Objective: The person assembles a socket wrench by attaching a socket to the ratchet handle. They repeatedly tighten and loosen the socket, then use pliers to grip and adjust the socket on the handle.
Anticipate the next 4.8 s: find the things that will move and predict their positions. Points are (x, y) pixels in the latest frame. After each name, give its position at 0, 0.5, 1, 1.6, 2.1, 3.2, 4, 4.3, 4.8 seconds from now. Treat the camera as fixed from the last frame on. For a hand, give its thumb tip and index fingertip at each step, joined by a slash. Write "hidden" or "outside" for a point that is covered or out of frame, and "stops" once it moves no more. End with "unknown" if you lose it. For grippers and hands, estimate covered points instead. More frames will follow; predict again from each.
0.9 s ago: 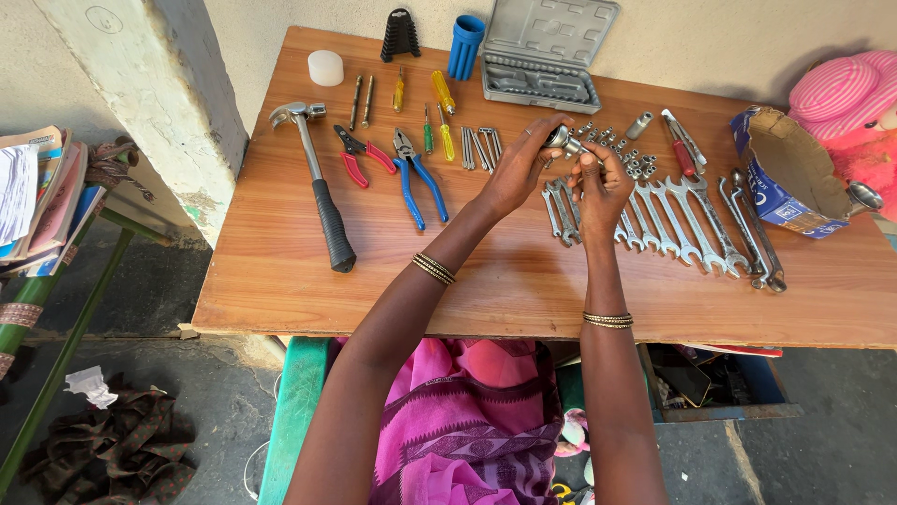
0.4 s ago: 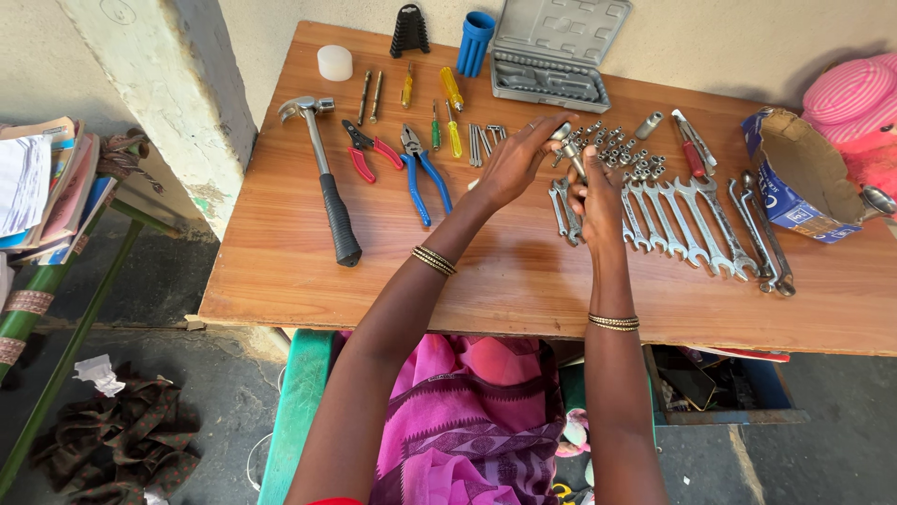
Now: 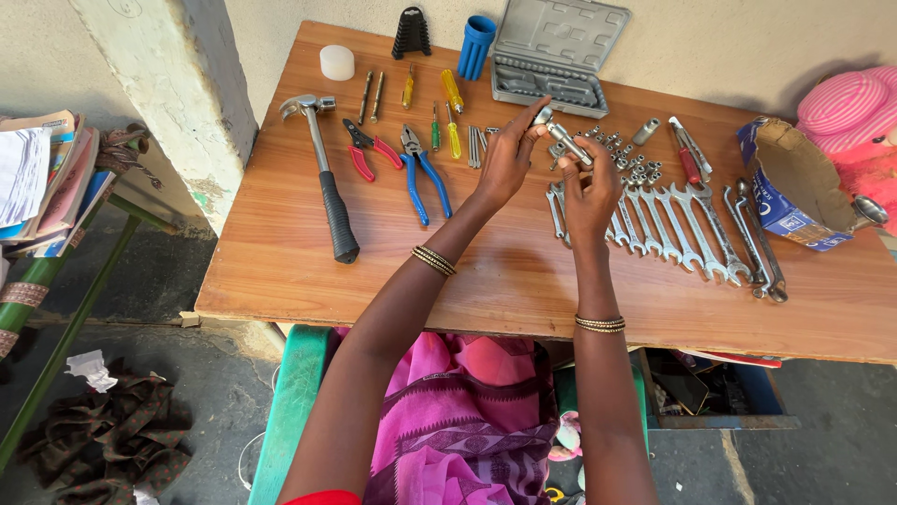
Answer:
chrome ratchet handle: (541, 118) (547, 122) (556, 121) (561, 123) (558, 122) (559, 123) (555, 124) (551, 136) (517, 109)
chrome socket with extension: (568, 142) (569, 145) (574, 144) (586, 147) (578, 145) (581, 145) (576, 144) (569, 161) (575, 156)
left hand: (547, 127)/(547, 95) (550, 131)/(551, 104) (556, 134)/(557, 96) (560, 134)/(564, 111) (558, 134)/(558, 112) (559, 138)/(553, 115) (556, 138)/(550, 115) (546, 139)/(538, 117) (524, 116)/(516, 88)
right hand: (564, 156)/(578, 140) (572, 157)/(582, 142) (576, 156)/(586, 138) (588, 159)/(601, 150) (583, 157)/(597, 148) (586, 157)/(595, 149) (586, 157)/(594, 150) (584, 159)/(575, 181) (579, 156)/(579, 160)

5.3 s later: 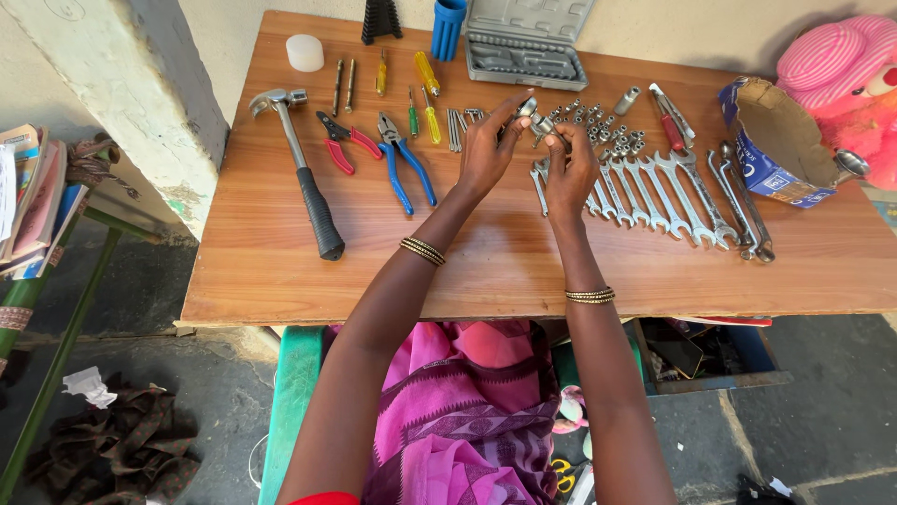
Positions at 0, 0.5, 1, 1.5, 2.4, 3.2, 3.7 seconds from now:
chrome ratchet handle: (524, 109) (529, 111) (530, 110) (535, 115) (512, 108) (502, 103) (502, 105)
chrome socket with extension: (544, 128) (547, 129) (551, 132) (546, 127) (527, 127) (524, 123) (517, 128)
left hand: (531, 122)/(529, 87) (532, 125)/(532, 90) (531, 124)/(532, 89) (530, 129)/(534, 92) (513, 118)/(514, 93) (508, 113)/(504, 88) (501, 103)/(502, 93)
right hand: (548, 133)/(556, 130) (548, 136)/(555, 130) (546, 137)/(556, 130) (548, 135)/(549, 128) (526, 137)/(534, 124) (534, 139)/(537, 134) (515, 138)/(530, 123)

